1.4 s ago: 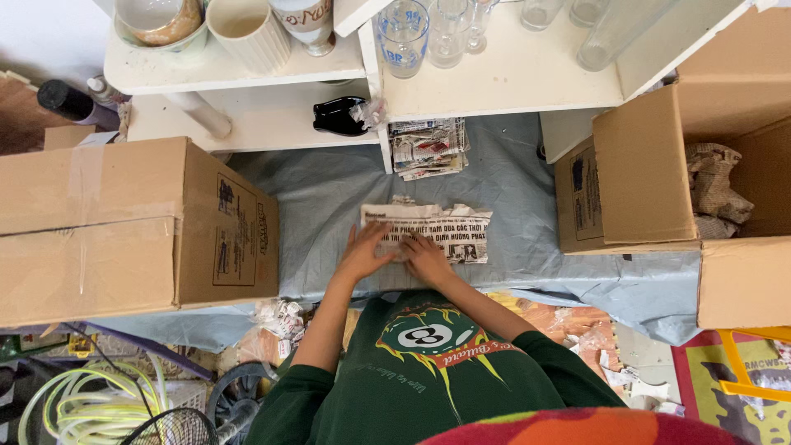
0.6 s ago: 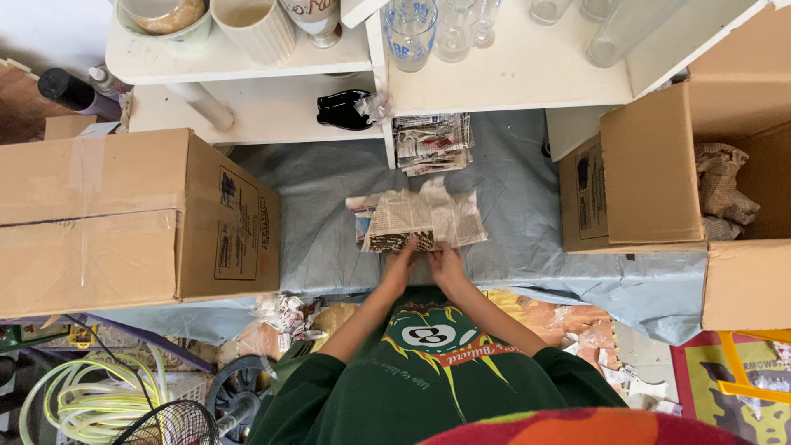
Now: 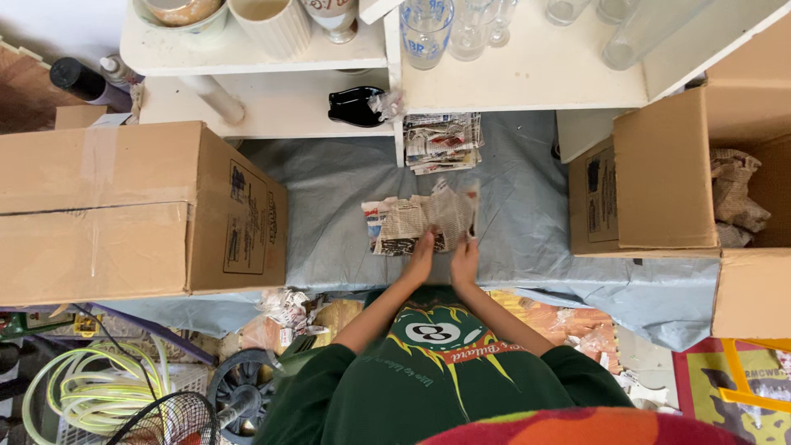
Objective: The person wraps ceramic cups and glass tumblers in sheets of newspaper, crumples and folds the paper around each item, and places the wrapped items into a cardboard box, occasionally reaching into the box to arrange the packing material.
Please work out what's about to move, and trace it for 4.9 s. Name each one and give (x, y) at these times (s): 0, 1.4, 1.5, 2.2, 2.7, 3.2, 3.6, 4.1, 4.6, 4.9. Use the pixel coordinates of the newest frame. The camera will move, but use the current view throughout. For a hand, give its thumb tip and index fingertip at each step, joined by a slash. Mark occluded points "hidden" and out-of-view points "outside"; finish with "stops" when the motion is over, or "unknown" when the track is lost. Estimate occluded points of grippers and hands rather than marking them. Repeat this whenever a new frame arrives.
newspaper sheet with bold headline: (420, 222) (403, 220) (407, 225) (494, 152) (441, 138) (446, 139) hidden hidden hidden hidden
left hand: (433, 228)/(436, 217) (403, 236)/(391, 207) (401, 240)/(397, 214) (443, 148)/(434, 121) (446, 147)/(429, 128) (447, 148)/(427, 128) (439, 119)/(432, 109) (494, 167)/(488, 141) (621, 163)/(640, 116) (611, 168)/(641, 137)
right hand: (460, 231)/(454, 229) (425, 208)/(441, 194) (417, 212)/(429, 200) (509, 172)/(507, 163) (475, 84)/(469, 74) (469, 103)/(491, 86) (505, 193)/(510, 164) outside (722, 171)/(708, 146) (688, 184)/(684, 148)

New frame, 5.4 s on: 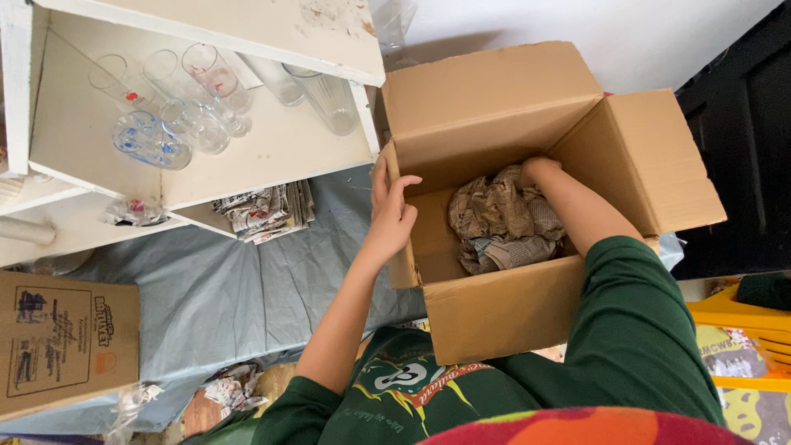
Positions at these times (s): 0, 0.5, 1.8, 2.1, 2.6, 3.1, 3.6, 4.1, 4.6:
crumpled torn newspaper sheet: hidden (536, 147) (297, 283) (283, 282) (278, 285) (316, 271) (334, 279) (311, 271) (223, 302)
white mug with blue pattern: hidden hidden hidden hidden hidden hidden (306, 272) (279, 274) (257, 269)
left hand: (408, 207)/(416, 180) (409, 205)/(417, 181) (278, 277)/(280, 270) (262, 276)/(263, 275) (261, 279)/(265, 281) (278, 269)/(282, 265) (298, 279)/(302, 288) (268, 279)/(276, 287) (245, 278)/(262, 282)
right hand: (518, 193)/(529, 178) (541, 157)/(580, 124) (334, 263)/(337, 258) (312, 265)/(323, 261) (301, 281)/(308, 252) (332, 265)/(337, 258) (368, 269)/(370, 267) (382, 273)/(415, 262) (254, 325)/(233, 270)

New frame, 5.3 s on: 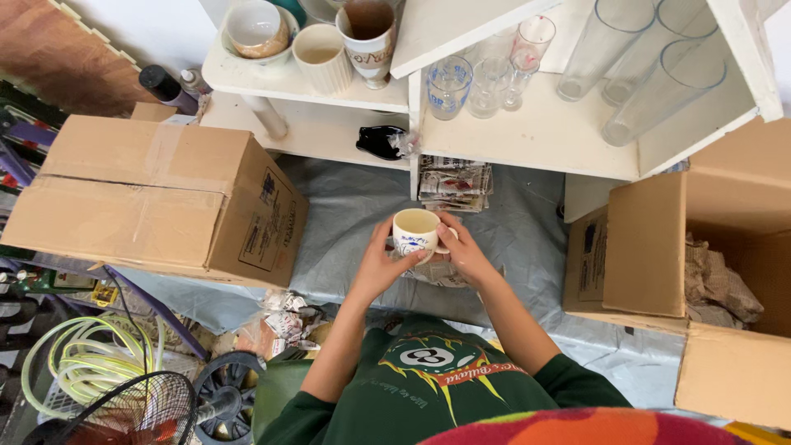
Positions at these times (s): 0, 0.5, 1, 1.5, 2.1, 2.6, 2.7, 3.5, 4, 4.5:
crumpled torn newspaper sheet: (439, 269) (439, 269) (439, 269) (439, 269) (423, 247) (426, 249) (424, 248) (427, 249) (440, 246) (438, 252)
white mug with blue pattern: (415, 234) (344, 196) (321, 127) (380, 128) (381, 128) (339, 118) (328, 119) (342, 120) stops
left hand: (423, 255)/(402, 215) (361, 212)/(329, 180) (340, 142)/(307, 113) (393, 144)/(369, 103) (391, 147)/(367, 105) (359, 131)/(325, 98) (346, 134)/(312, 101) (362, 128)/(328, 97) (386, 199)/(379, 181) (421, 295)/(419, 279)
right hand: (441, 227)/(428, 219) (428, 230)/(419, 215) (491, 259)/(483, 252) (495, 265)/(487, 259) (494, 268)/(494, 261) (495, 272)/(495, 264) (494, 272)/(497, 263) (487, 267)/(491, 255) (508, 255)/(514, 244) (487, 295)/(489, 290)

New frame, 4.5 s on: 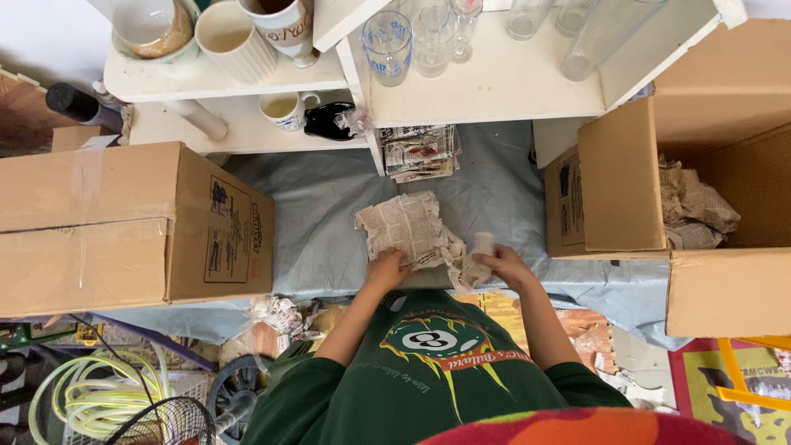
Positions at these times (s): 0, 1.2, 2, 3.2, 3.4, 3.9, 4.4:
left hand: (411, 267)/(406, 252) (415, 255)/(379, 231) (415, 287)/(413, 256) (395, 246)/(393, 246) (388, 233)/(382, 231) (372, 235)/(365, 230) (408, 251)/(392, 226)
right hand: (475, 255)/(476, 249) (438, 284)/(423, 253) (447, 232)/(444, 222) (445, 202)/(448, 201) (444, 201)/(467, 182) (411, 240)/(408, 211) (442, 225)/(457, 206)

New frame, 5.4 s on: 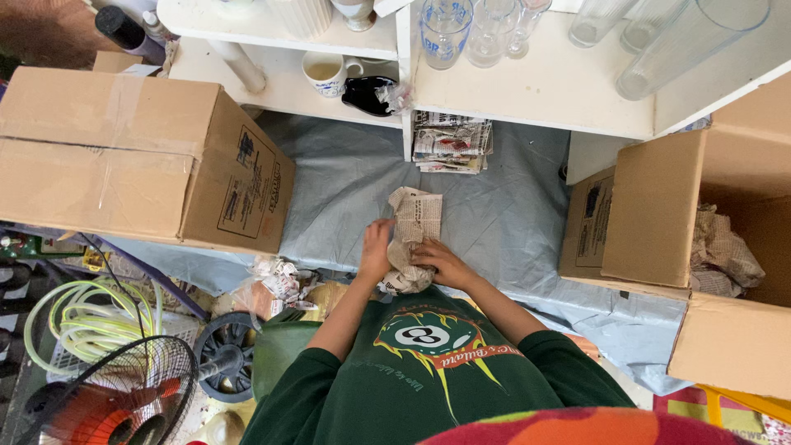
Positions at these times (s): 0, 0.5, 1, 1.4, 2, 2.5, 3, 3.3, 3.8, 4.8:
crumpled torn newspaper sheet: (413, 235) (414, 220) (418, 220) (414, 218) (419, 220) (461, 207) (455, 145) (444, 148) hidden hidden
left hand: (399, 253)/(393, 222) (399, 219)/(390, 206) (406, 204)/(396, 203) (394, 205)/(384, 193) (413, 228)/(404, 201) (435, 170)/(442, 151) (454, 160)/(453, 132) (455, 171)/(450, 141) (443, 185)/(438, 157) (708, 259)/(707, 244)
right hand: (427, 276)/(413, 262) (423, 219)/(422, 227) (428, 205)/(441, 210) (394, 243)/(397, 207) (433, 211)/(443, 198) (483, 201)/(479, 197) (476, 94)/(473, 93) (448, 72)/(441, 72) (473, 177)/(481, 163) (772, 287)/(757, 301)

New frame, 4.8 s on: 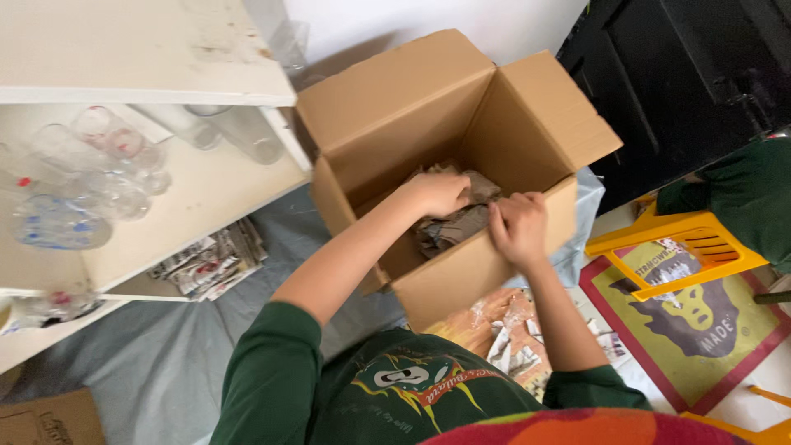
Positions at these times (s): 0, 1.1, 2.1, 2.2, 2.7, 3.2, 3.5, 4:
newspaper-wrapped tumbler: hidden hidden (436, 156) (417, 185) (339, 265) (249, 324) (243, 333) (269, 315)
left hand: (465, 203)/(460, 190) (468, 201)/(476, 190) (411, 155)/(404, 139) (390, 189)/(380, 165) (299, 270)/(311, 256) (241, 343)/(240, 329) (246, 328)/(255, 316) (265, 301)/(289, 302)
right hand: (492, 205)/(498, 219) (481, 221)/(483, 228) (467, 208)/(462, 181) (454, 214)/(447, 171) (321, 301)/(343, 228) (259, 347)/(239, 294) (257, 351)/(227, 312) (272, 338)/(241, 305)

